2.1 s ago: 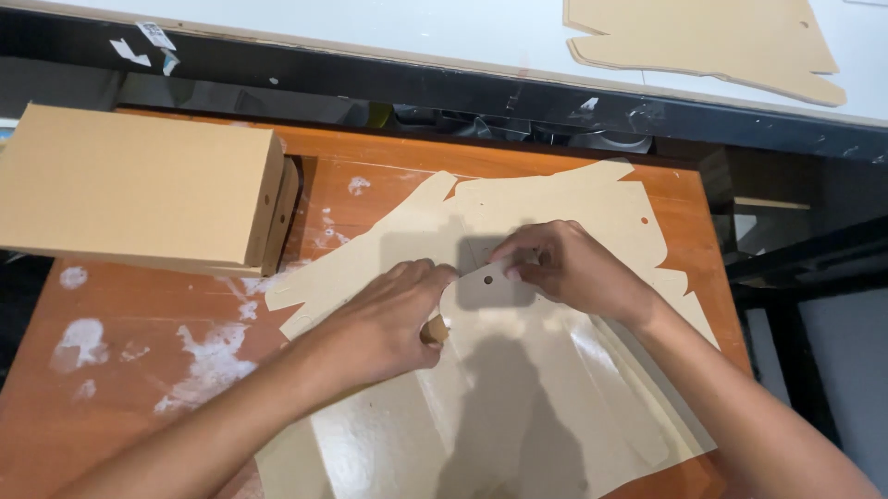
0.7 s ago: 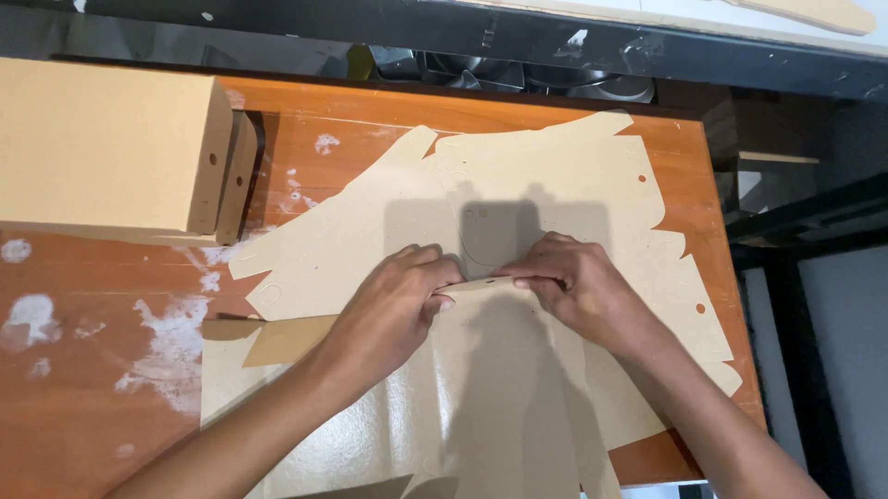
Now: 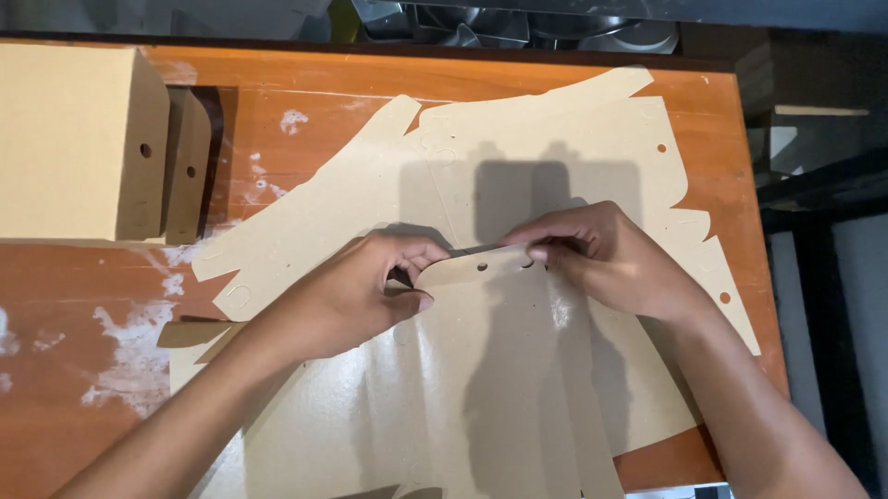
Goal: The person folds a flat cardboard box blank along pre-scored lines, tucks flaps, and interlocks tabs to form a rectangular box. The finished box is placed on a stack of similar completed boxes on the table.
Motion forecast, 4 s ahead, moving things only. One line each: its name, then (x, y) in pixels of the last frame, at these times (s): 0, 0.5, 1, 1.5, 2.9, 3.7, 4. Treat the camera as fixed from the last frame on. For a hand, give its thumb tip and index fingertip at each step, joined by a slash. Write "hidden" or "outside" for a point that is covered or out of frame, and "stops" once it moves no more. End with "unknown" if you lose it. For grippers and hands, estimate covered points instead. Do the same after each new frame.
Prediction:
brown cardboard box blank with creased flaps: (391, 402) (396, 404) (397, 396) (392, 383) (393, 378) (379, 400) (381, 409)
left hand: (426, 295)/(456, 281) (405, 316)/(449, 269) (416, 317)/(436, 264) (417, 302)/(443, 256) (417, 305)/(439, 276) (395, 316)/(410, 284) outside
right hand: (539, 249)/(498, 238) (549, 253)/(498, 247) (548, 249)/(494, 247) (549, 253)/(491, 245) (537, 262)/(504, 254) outside/(503, 470) outside

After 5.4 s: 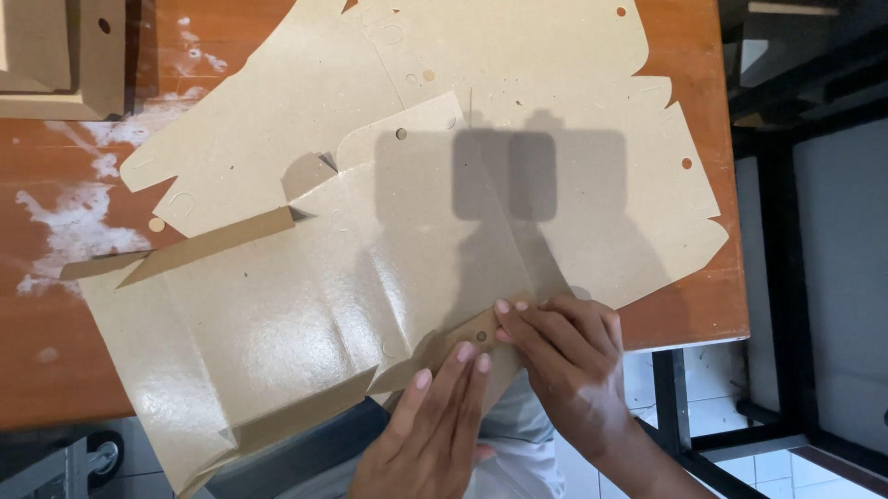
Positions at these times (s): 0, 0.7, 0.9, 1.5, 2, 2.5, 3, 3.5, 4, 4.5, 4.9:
brown cardboard box blank with creased flaps: (340, 294) (331, 297) (340, 297) (339, 299) (339, 289) (326, 282) (312, 276) (322, 285) (317, 290) (317, 290) (313, 283)
left hand: (510, 448)/(478, 355) (494, 457)/(467, 365) (476, 405)/(475, 364) (487, 447)/(481, 362) (323, 181)/(324, 99) (342, 173)/(356, 132) (298, 184)/(385, 118) (351, 165)/(375, 166) (321, 203)/(376, 178) (383, 214)/(415, 158) (403, 216)/(441, 147)
right hand: (501, 323)/(498, 309) (490, 392)/(484, 337) (480, 389)/(501, 330) (490, 420)/(508, 342) (485, 191)/(460, 137) (453, 138)/(431, 121) (452, 140)/(438, 125) (476, 166)/(441, 155) (496, 186)/(436, 161) (469, 209)/(469, 166) (468, 206)/(469, 150)

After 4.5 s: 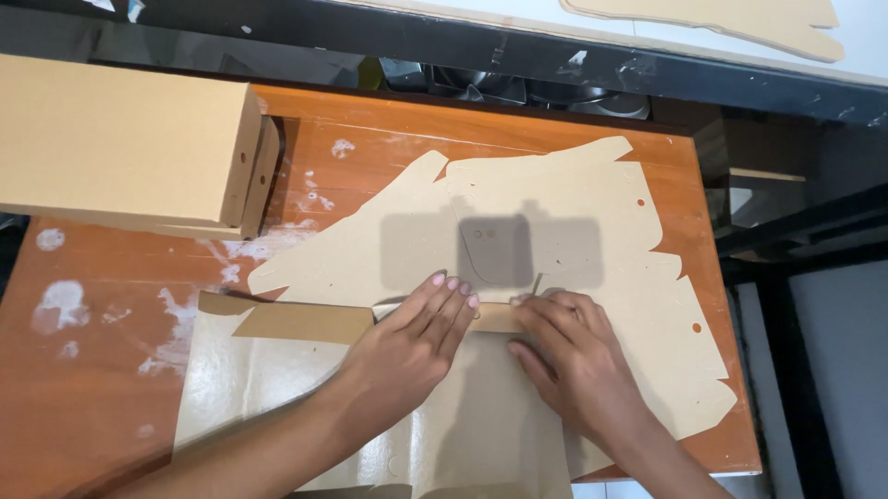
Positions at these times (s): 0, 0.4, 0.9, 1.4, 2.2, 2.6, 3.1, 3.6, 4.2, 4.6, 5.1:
brown cardboard box blank with creased flaps: (384, 402) (384, 397) (387, 395) (393, 386) (392, 391) (390, 392) (389, 400) (389, 404) stops
left hand: (443, 341)/(473, 298) (461, 345)/(497, 295) (456, 350)/(498, 315) (454, 340)/(492, 302) (438, 350)/(479, 314) (461, 353)/(480, 311) (464, 368)/(476, 325) (466, 368)/(477, 326) (464, 369)/(474, 327) (464, 374)/(474, 329) (466, 378)/(471, 333)
right hand: (514, 342)/(517, 310) (513, 340)/(518, 299) (513, 332)/(516, 305) (516, 325)/(501, 308) (523, 317)/(497, 305) (516, 344)/(496, 315) (443, 394)/(478, 318) (457, 379)/(495, 309) (481, 368)/(503, 313) (446, 386)/(475, 318) (482, 376)/(511, 312)

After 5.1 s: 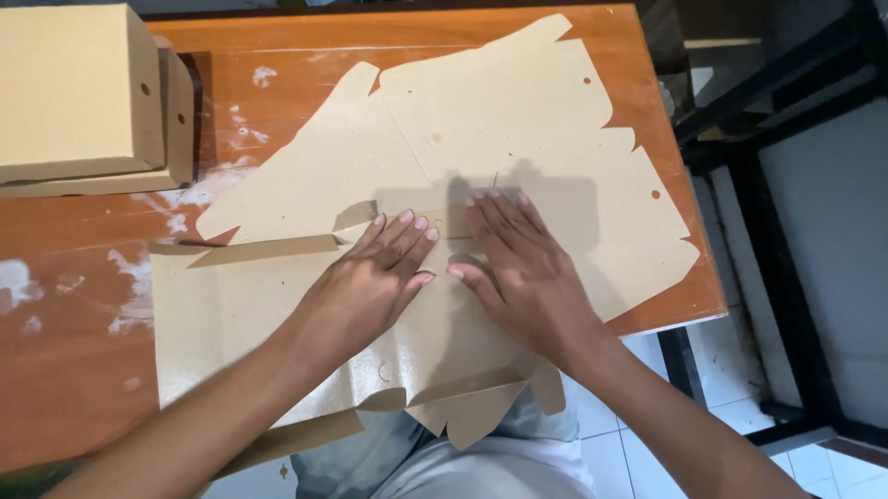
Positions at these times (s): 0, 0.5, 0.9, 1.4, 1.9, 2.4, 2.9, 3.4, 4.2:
brown cardboard box blank with creased flaps: (365, 319) (368, 320) (384, 321) (441, 307) (457, 297) (445, 272) (452, 281) (445, 283) (440, 288)
left hand: (434, 276)/(433, 235) (434, 271)/(436, 230) (424, 205)/(455, 185) (331, 186)/(346, 119) (349, 165)/(330, 181) (324, 150)/(350, 145) (315, 146)/(354, 157) (348, 171)/(350, 168) (349, 155)/(349, 156)
right hand: (447, 268)/(467, 205) (474, 273)/(470, 211) (516, 316)/(554, 221) (531, 164)/(521, 146) (459, 122)/(446, 117) (387, 141)/(390, 147) (388, 144)/(377, 139) (377, 153)/(363, 147) (354, 168)/(354, 157)

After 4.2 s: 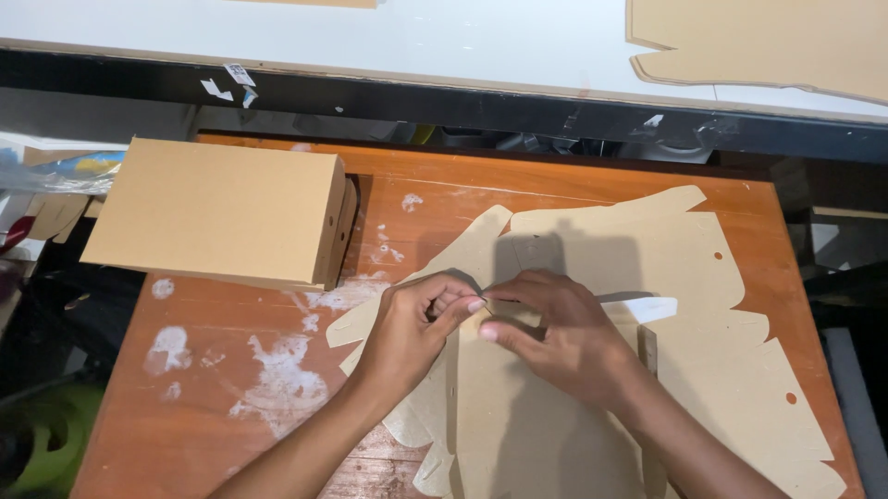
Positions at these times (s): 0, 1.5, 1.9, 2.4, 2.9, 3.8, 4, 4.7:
brown cardboard box blank with creased flaps: (548, 464) (545, 442) (486, 427) (513, 448) (490, 450) (512, 451) (523, 439) (517, 390)
left hand: (480, 302)/(478, 300) (454, 295)/(465, 242) (420, 292)/(434, 290) (459, 333)/(491, 301) (459, 303)/(474, 312) (468, 323)/(471, 342) (462, 293)/(469, 322) (407, 241)/(439, 266)
right hand: (484, 317)/(481, 300) (595, 274)/(574, 256) (515, 323)/(527, 179) (531, 314)/(507, 251) (486, 334)/(469, 313) (489, 332)/(481, 333) (504, 285)/(500, 289) (579, 222)/(575, 221)

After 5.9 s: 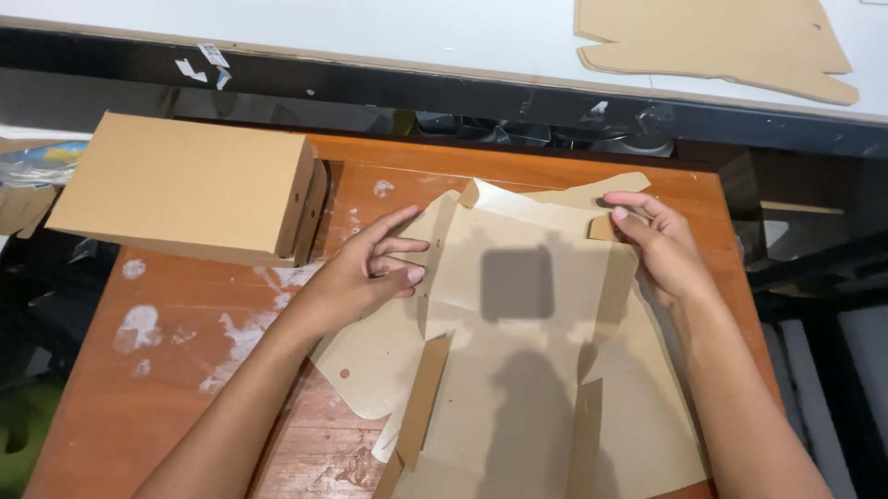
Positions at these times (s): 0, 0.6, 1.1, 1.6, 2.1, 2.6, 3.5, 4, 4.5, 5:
brown cardboard box blank with creased flaps: (506, 353) (504, 381) (528, 362) (529, 362) (502, 345) (499, 333) (499, 328) (489, 321) stops
left hand: (419, 280)/(414, 210) outside/(443, 452) (397, 460)/(403, 458) (437, 476)/(446, 491) (441, 454)/(454, 463) (434, 448)/(439, 453) (435, 450)/(434, 455) (438, 457)/(433, 464) (438, 456)/(440, 462) (447, 451)/(432, 477)
right hand: (612, 216)/(607, 199) outside outside/(509, 474) outside/(473, 455) (484, 462)/(471, 402) (476, 470)/(476, 411) (472, 485)/(476, 419) (472, 490)/(474, 425) stops

